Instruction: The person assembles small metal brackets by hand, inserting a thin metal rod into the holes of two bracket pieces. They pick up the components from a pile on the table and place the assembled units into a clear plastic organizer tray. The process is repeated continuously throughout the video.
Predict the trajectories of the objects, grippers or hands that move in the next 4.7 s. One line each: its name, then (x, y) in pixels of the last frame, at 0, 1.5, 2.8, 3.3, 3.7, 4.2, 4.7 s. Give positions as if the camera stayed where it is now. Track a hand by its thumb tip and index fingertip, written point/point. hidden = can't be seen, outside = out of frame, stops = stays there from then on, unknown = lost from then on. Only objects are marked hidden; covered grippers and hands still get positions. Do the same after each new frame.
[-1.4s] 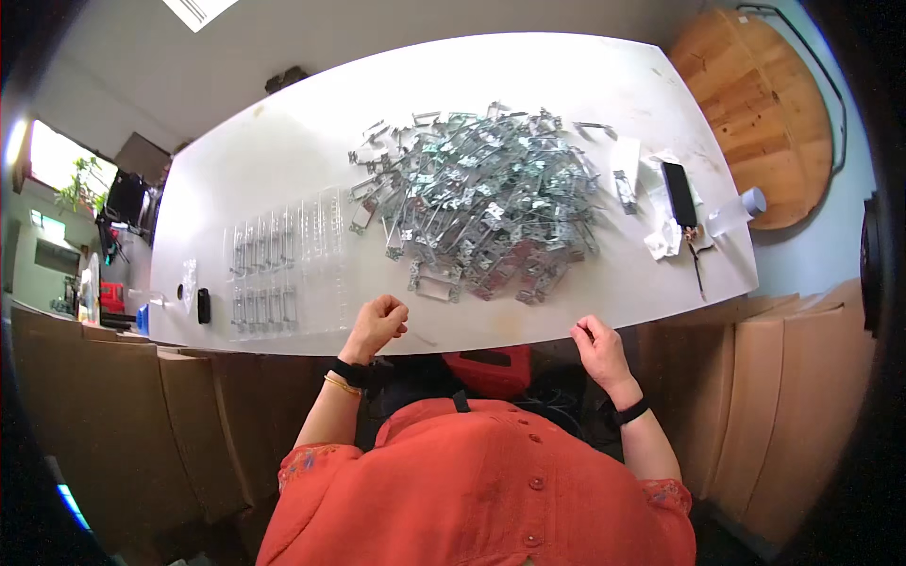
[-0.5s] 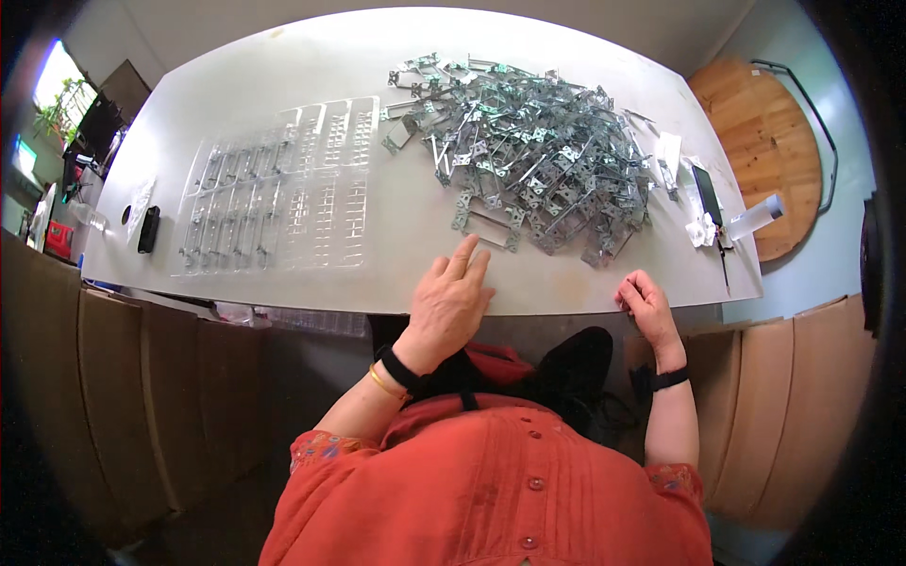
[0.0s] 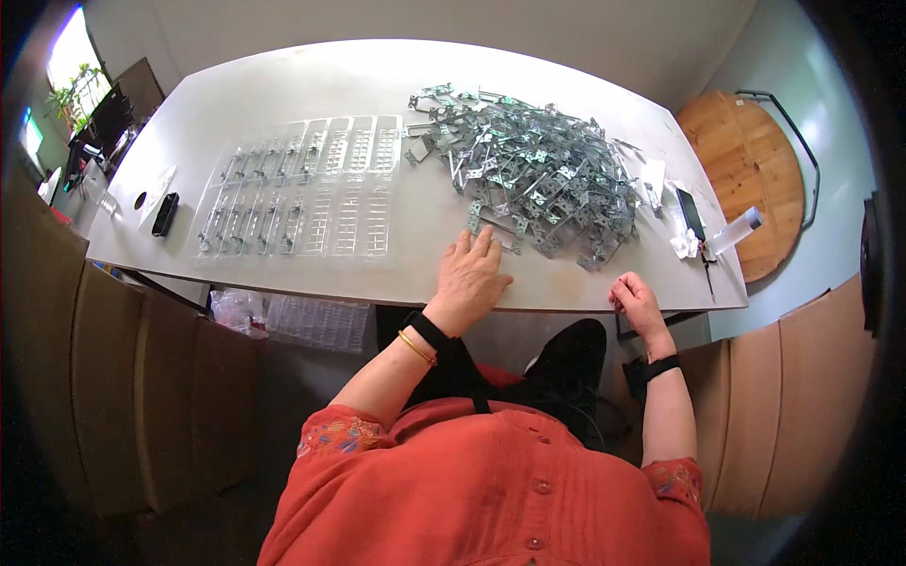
rectangular metal bracket: (494, 229) (486, 267) stops
thin metal rod: hidden hidden (568, 273) (547, 265) (544, 259) (526, 261) (522, 261)
left hand: (504, 278)/(495, 241) (487, 288)/(484, 260) (476, 273)/(476, 265) (478, 265)/(473, 261) (477, 283)/(467, 260) stops
right hand: (614, 282)/(613, 292) (617, 286)/(620, 296) (550, 278)/(550, 272) (547, 263)/(547, 260) (544, 257)/(545, 251) (527, 261)/(530, 257) (522, 260)/(525, 257)

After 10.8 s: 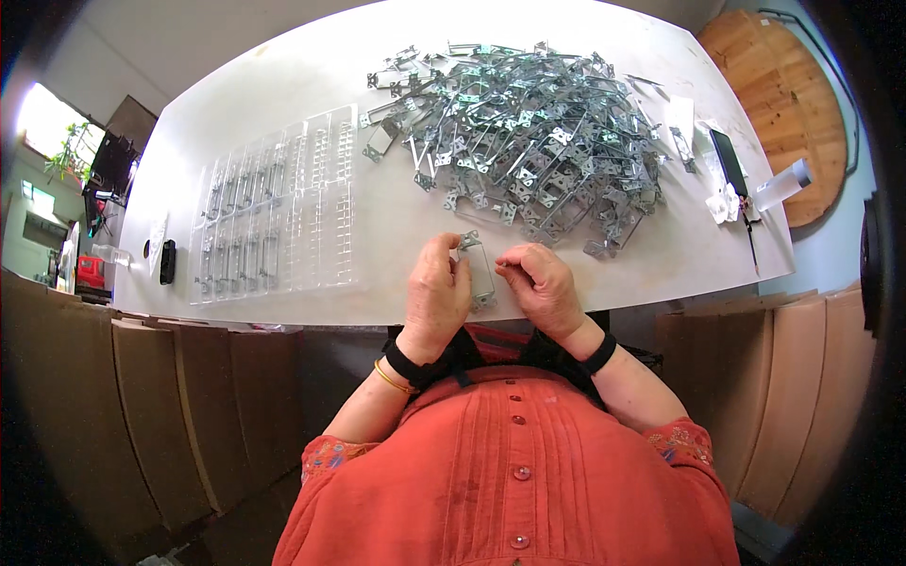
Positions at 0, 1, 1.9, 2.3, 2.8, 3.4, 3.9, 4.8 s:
rectangular metal bracket: (476, 270) (471, 267) (482, 278) (482, 277) (482, 277) (490, 284) stops
left hand: (461, 263)/(458, 241) (477, 284)/(465, 237) (471, 298)/(478, 258) (472, 297)/(478, 257) (471, 296)/(478, 256) (476, 304)/(486, 267) stops
right hand: (501, 270)/(505, 262) (500, 272)/(500, 259) (511, 264)/(515, 254) (512, 263)/(515, 254) (512, 263)/(513, 253) (515, 260)/(520, 251) (512, 263)/(512, 253) (511, 263)/(513, 253)

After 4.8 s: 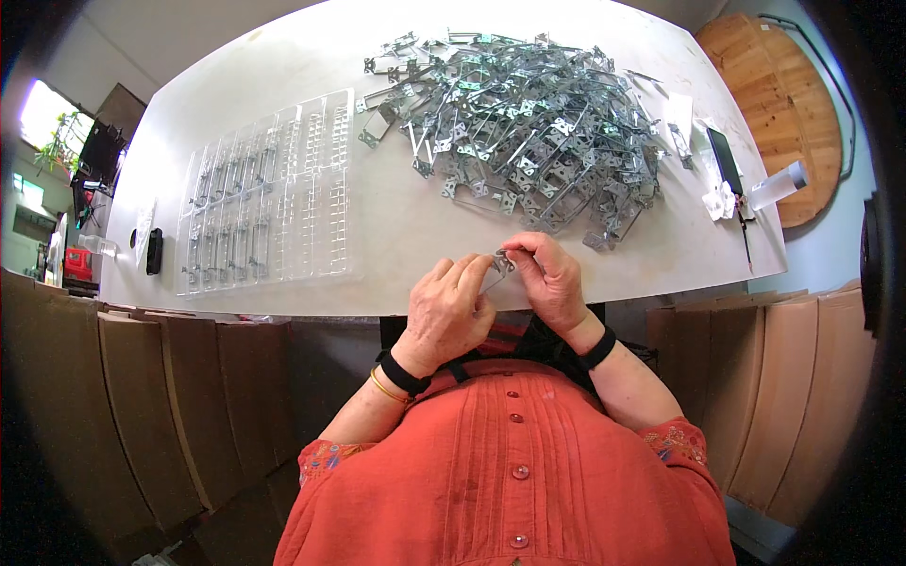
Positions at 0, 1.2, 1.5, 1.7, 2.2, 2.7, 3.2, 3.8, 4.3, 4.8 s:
rectangular metal bracket: (491, 277) (491, 278) (490, 279) (490, 279) (491, 279) (494, 280) (497, 279) (498, 279) (504, 271) (518, 262)
thin metal rod: (510, 252) (508, 251) (508, 252) (508, 252) (511, 249) (513, 253) (514, 251) (514, 252) (525, 246) (535, 240)
left hand: (478, 296)/(488, 257) (477, 296)/(488, 258) (477, 297)/(489, 259) (478, 295)/(489, 259) (477, 296)/(490, 259) (480, 297)/(495, 257) (484, 296)/(495, 256) (485, 295)/(495, 257) (491, 283)/(496, 254) (501, 271)/(506, 247)
right hand: (510, 253)/(512, 244) (507, 256)/(509, 244) (509, 254)/(512, 246) (509, 255)/(509, 244) (510, 253)/(508, 233) (511, 255)/(513, 245) (513, 255)/(514, 245) (511, 256)/(513, 245) (523, 247)/(525, 240) (534, 239)/(535, 233)

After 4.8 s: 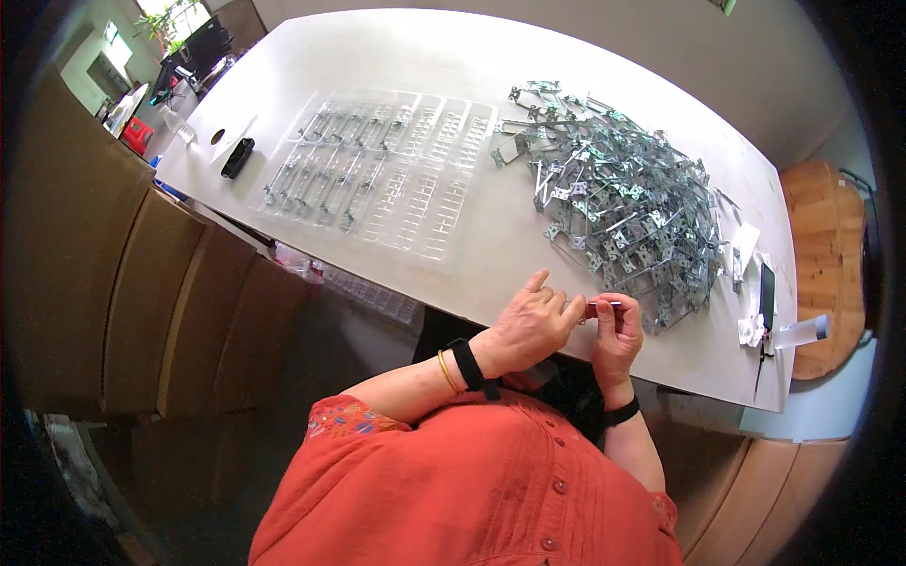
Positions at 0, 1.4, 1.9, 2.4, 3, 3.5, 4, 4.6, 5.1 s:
rectangular metal bracket: (582, 316) (523, 289) (520, 290) (520, 290) (520, 290) (520, 290) (523, 290) (525, 292) (484, 241)
left hand: (564, 318)/(577, 299) (512, 306)/(515, 281) (368, 238)/(322, 229) (358, 240)/(317, 226) (350, 244)/(311, 226) (461, 297)/(466, 281) (506, 318)/(511, 294) (504, 314)/(508, 303) (464, 268)/(464, 262)

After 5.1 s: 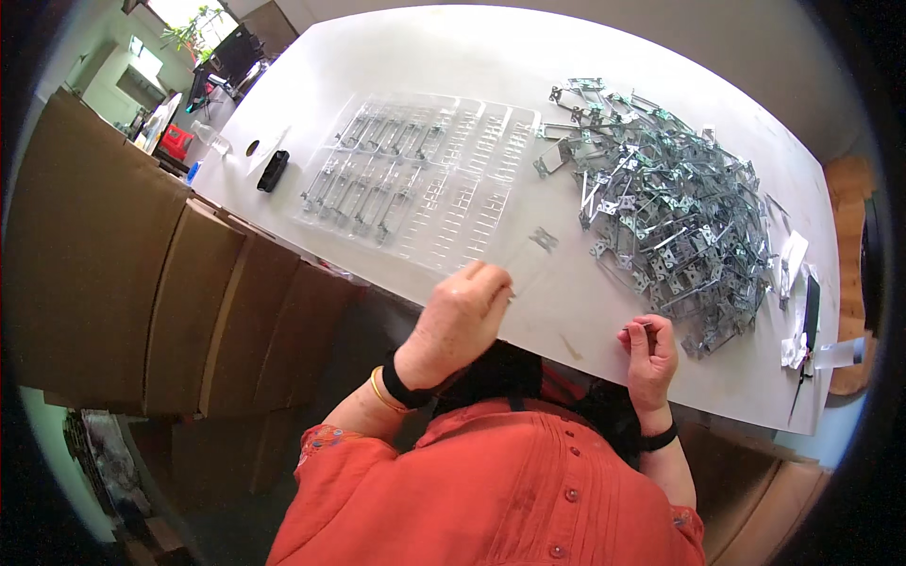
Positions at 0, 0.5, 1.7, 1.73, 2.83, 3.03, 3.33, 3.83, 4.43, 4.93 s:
rectangular metal bracket: (525, 262) (452, 226) (420, 214) (418, 216) stops
left hand: (505, 290)/(505, 284) (441, 252)/(439, 251) (408, 224)/(406, 221) (408, 225)/(406, 222) (426, 252)/(415, 247) (429, 257)/(419, 256) (421, 265)/(412, 261) (442, 243)/(412, 232) (421, 239)/(398, 231) (366, 217)/(353, 232)

